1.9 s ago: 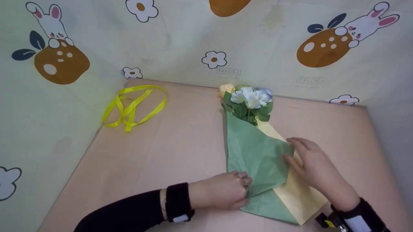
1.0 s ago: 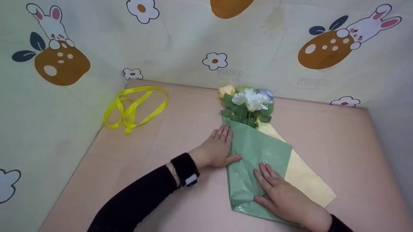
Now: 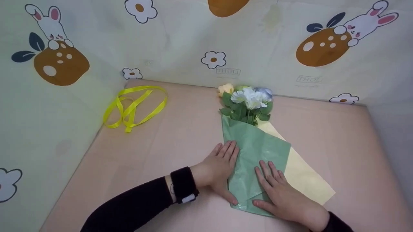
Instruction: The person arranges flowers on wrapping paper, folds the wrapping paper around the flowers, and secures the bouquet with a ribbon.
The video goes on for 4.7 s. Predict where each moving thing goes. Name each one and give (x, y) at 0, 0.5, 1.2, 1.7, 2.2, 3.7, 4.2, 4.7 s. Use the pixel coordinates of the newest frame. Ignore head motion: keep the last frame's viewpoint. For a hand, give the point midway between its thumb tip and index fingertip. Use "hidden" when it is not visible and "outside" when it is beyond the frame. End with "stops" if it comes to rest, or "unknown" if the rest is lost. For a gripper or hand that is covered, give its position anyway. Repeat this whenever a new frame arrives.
green and cream wrapping paper: (260, 166) (260, 167) (260, 166) (261, 166) (265, 168) (265, 166) (245, 157) (236, 160)
left hand: (236, 176) (233, 178) (232, 143) (240, 153) unknown
right hand: (251, 187) (256, 183) (248, 189) (251, 199) (302, 174) unknown

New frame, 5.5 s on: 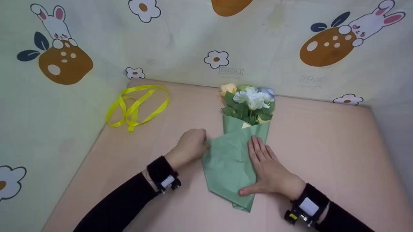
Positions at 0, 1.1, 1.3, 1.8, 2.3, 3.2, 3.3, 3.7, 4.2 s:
left hand: (206, 146) (244, 198) (246, 205) (247, 217) (242, 173) (229, 145) (228, 149) (227, 151) (221, 144)
right hand: (241, 167) (255, 140) (252, 144) (249, 151) (249, 163) (241, 184) (241, 184) (243, 184) (244, 179)

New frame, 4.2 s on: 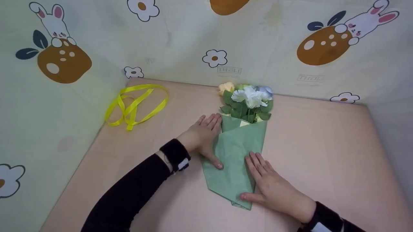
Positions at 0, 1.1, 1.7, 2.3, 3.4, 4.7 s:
yellow ribbon: (135, 106) (135, 104) (137, 105) (156, 102) (251, 115) (244, 124)
left hand: (220, 142) (149, 124) (151, 120) (196, 109) (177, 105) (208, 129)
right hand: (242, 177) (300, 126) (282, 119) (269, 119) (322, 129) (266, 138)

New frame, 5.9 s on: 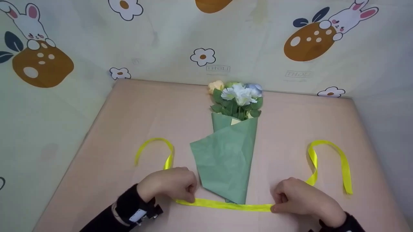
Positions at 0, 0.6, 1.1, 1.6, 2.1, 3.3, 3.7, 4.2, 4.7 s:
green and cream wrapping paper: (228, 159) (230, 159) (231, 157) (230, 157) (230, 154) (235, 146) (235, 147) stops
left hand: (186, 200) (210, 162) (217, 156) (214, 160) (219, 154) (217, 151) (222, 146) (224, 144) (225, 144)
right hand: (273, 211) (253, 160) (246, 155) (238, 155) (229, 151) (229, 148) (228, 147) (230, 151) (236, 147)

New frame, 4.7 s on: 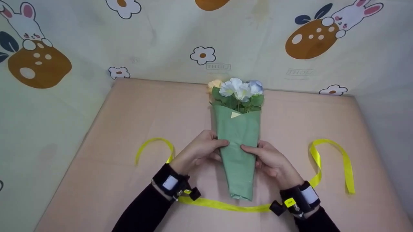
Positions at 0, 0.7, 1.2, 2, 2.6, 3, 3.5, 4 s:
green and cream wrapping paper: (238, 149) (236, 151) (236, 151) (237, 157) stops
yellow ribbon: (235, 208) (235, 208) (249, 189) (256, 155) (254, 156) (254, 162) (254, 167) (255, 166)
left hand: (226, 144) (224, 142) (224, 143) (227, 151) (202, 165) stops
right hand: (237, 147) (247, 182) (250, 188) (252, 148) (255, 160) (261, 169) (273, 172) (273, 163)

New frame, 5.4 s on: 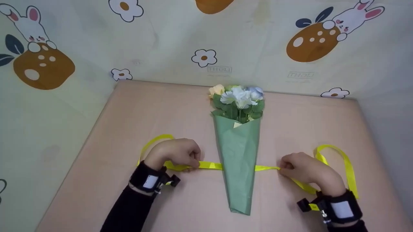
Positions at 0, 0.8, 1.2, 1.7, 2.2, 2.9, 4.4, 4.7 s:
left hand: (193, 169) (195, 152) (201, 137) (200, 132) (186, 123) (191, 115) (179, 113) (198, 117)
right hand: (278, 176) (283, 164) (287, 158) (286, 156) (285, 156) (283, 156) stops

